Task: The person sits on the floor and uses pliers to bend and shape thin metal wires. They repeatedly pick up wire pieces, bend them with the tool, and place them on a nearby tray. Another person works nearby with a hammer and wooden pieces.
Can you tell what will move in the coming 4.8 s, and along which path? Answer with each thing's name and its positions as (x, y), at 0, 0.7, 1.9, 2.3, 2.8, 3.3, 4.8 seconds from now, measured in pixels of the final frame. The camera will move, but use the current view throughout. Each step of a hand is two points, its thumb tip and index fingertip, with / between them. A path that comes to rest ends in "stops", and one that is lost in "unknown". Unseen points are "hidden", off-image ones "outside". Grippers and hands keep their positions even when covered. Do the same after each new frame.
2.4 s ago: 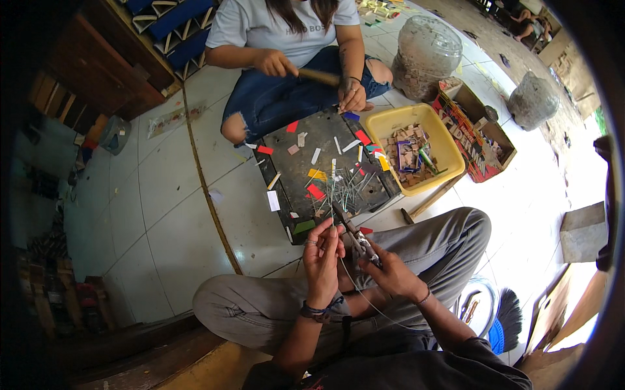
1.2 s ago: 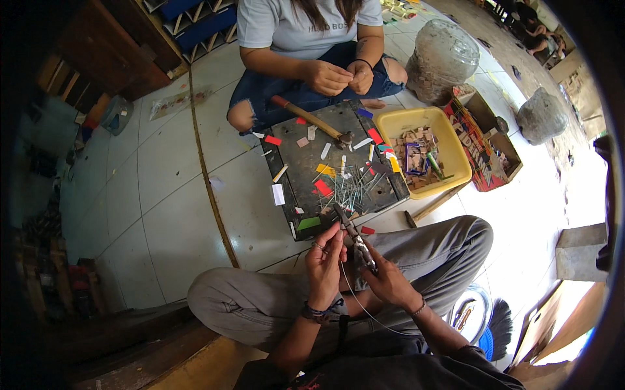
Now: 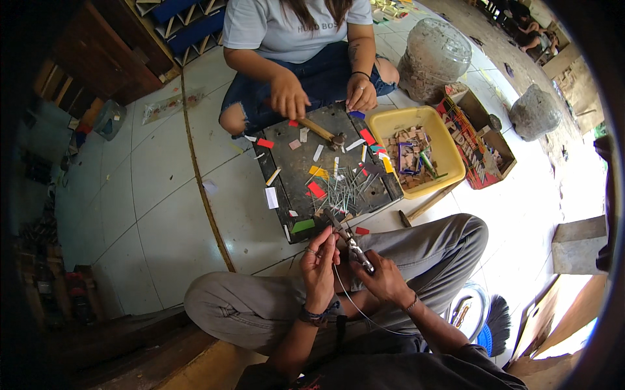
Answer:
metal cutting pliers: (350, 243) (360, 236) (358, 232) (354, 229) (354, 232) (351, 233) (370, 223)
long thin metal wire: (346, 292) (344, 275) (350, 283) (351, 287) (351, 288) (350, 289) (346, 255)
left hand: (331, 241)/(329, 227) (329, 238)/(324, 223) (336, 229)/(333, 217) (340, 231)/(339, 217) (339, 231)/(338, 218) (335, 232)/(334, 219) (342, 246)/(341, 233)
right hand: (355, 266)/(367, 263) (346, 283)/(346, 274) (364, 261)/(369, 238) (361, 261)/(366, 243) (357, 262)/(365, 252) (354, 255)/(364, 254) (351, 262)/(352, 249)

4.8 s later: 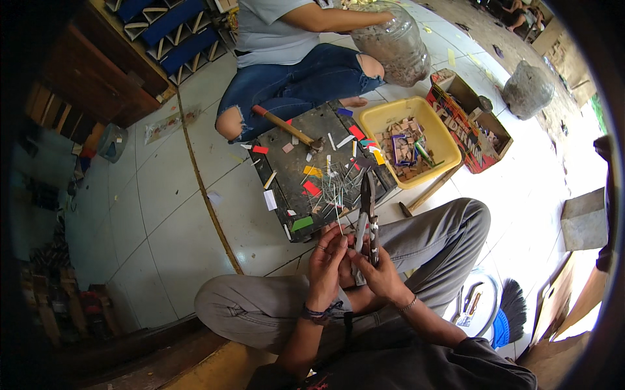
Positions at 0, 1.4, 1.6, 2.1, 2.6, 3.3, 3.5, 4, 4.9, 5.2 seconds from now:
metal cutting pliers: (368, 215) (356, 219) (357, 222) (359, 223) (350, 226) (353, 225) (352, 223) (355, 223) (362, 218) (372, 218)
long thin metal wire: (347, 250) (364, 277) (366, 280) (366, 283) (360, 279) (362, 281) (362, 282) (362, 283) (354, 282) (355, 268)
left hand: (342, 240)/(340, 228) (346, 230)/(341, 213) (346, 230)/(341, 213) (344, 231)/(340, 214) (342, 239)/(332, 220) (339, 245)/(336, 230) (338, 246)/(336, 230) (339, 244)/(338, 229) (336, 251)/(340, 238) (343, 246)/(342, 231)
right hand: (353, 255)/(353, 243) (366, 252)/(369, 227) (366, 255)/(369, 234) (365, 250)/(370, 243) (357, 248)/(370, 247) (361, 251)/(363, 256) (362, 251)/(367, 256) (367, 252)/(366, 257) (370, 253)/(364, 233) (375, 255)/(372, 234)

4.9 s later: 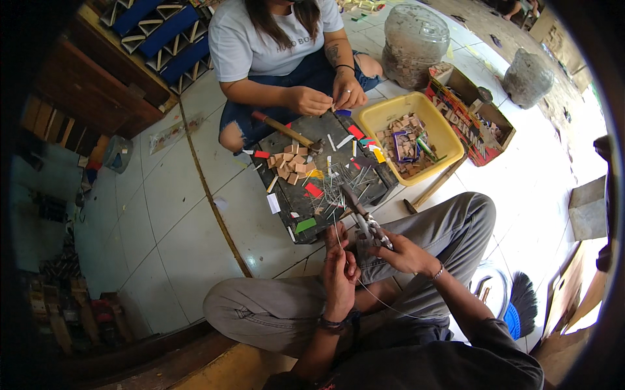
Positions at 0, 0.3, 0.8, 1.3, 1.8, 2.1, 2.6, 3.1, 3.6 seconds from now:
long thin metal wire: (359, 281) (359, 267) (363, 265) (367, 269) (368, 271) (367, 273) (367, 276) stops
left hand: (341, 251)/(344, 238) (347, 246)/(346, 231) (344, 225)/(340, 210) (348, 224)/(343, 209) (347, 224)/(343, 209) (346, 224)/(343, 210) (345, 227)/(341, 212) (340, 228)/(336, 213) (344, 237)/(341, 223)
right hand: (374, 251)/(368, 232) (380, 253)/(376, 232) (376, 255)/(375, 233) (373, 256)/(374, 230) (373, 254)/(373, 230) (372, 258)/(376, 240) (368, 255)/(377, 248) stops

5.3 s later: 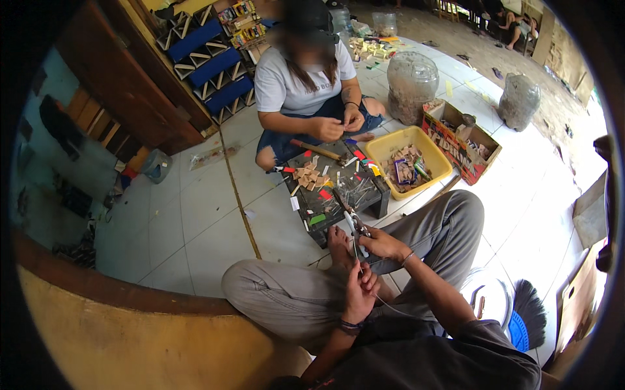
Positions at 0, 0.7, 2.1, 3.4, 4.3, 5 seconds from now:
metal cutting pliers: (353, 219) (361, 204) (324, 200) (368, 219) stops
long thin metal wire: (364, 281) (368, 284) (361, 273) (353, 251) (360, 254) (363, 256)
left hand: (354, 260)/(364, 264) (344, 261)/(345, 246) (350, 243)/(350, 231) (344, 216)/(343, 212) (353, 214)/(353, 210) (353, 217)/(353, 212)
right hand: (358, 240)/(356, 230) (359, 239)/(352, 232) (336, 214)/(329, 194) (370, 234)/(372, 219) (371, 237)/(373, 220) (374, 239)/(374, 222)

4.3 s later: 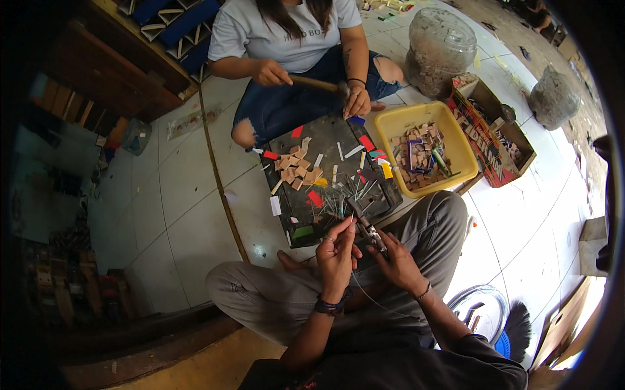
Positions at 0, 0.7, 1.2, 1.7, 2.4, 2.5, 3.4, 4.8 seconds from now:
metal cutting pliers: (367, 228) (368, 230) (368, 232) (366, 232) (362, 234) (362, 234) (371, 250) (364, 235)
left hand: (351, 228)/(353, 219) (352, 232)/(353, 221) (350, 233)/(351, 223) (348, 236)/(349, 224) (342, 239)/(342, 228) (343, 239)/(342, 227) (341, 241)/(340, 239) (345, 251)/(345, 235)
right hand: (372, 251)/(376, 228) (374, 252)/(377, 229) (370, 254)/(375, 233) (368, 254)/(374, 244) (365, 253)/(373, 245) (366, 253)/(375, 247) (371, 272)/(374, 247) (365, 262)/(367, 245)

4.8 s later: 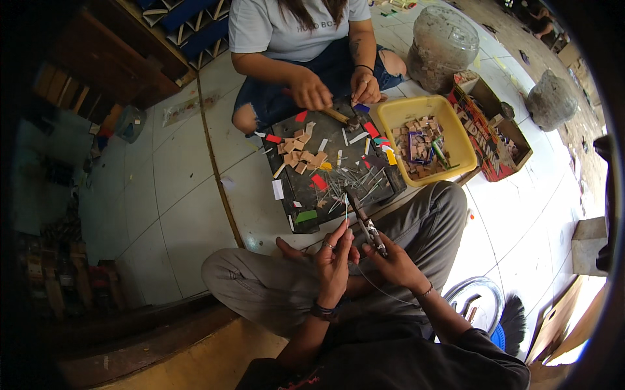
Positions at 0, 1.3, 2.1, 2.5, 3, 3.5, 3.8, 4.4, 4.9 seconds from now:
left hand: (348, 237)/(348, 221) (355, 227)/(354, 212) (357, 223)/(357, 208) (356, 223)/(356, 209) (354, 225)/(354, 211) (356, 226)/(356, 213) (349, 228)/(348, 214) stops
right hand: (367, 249)/(369, 232) (375, 239)/(380, 217) (375, 233)/(383, 232) (375, 232)/(383, 233) (374, 236)/(380, 234) (372, 240)/(371, 231) (366, 242)/(369, 240) (368, 254)/(368, 231) (368, 252)/(373, 245)

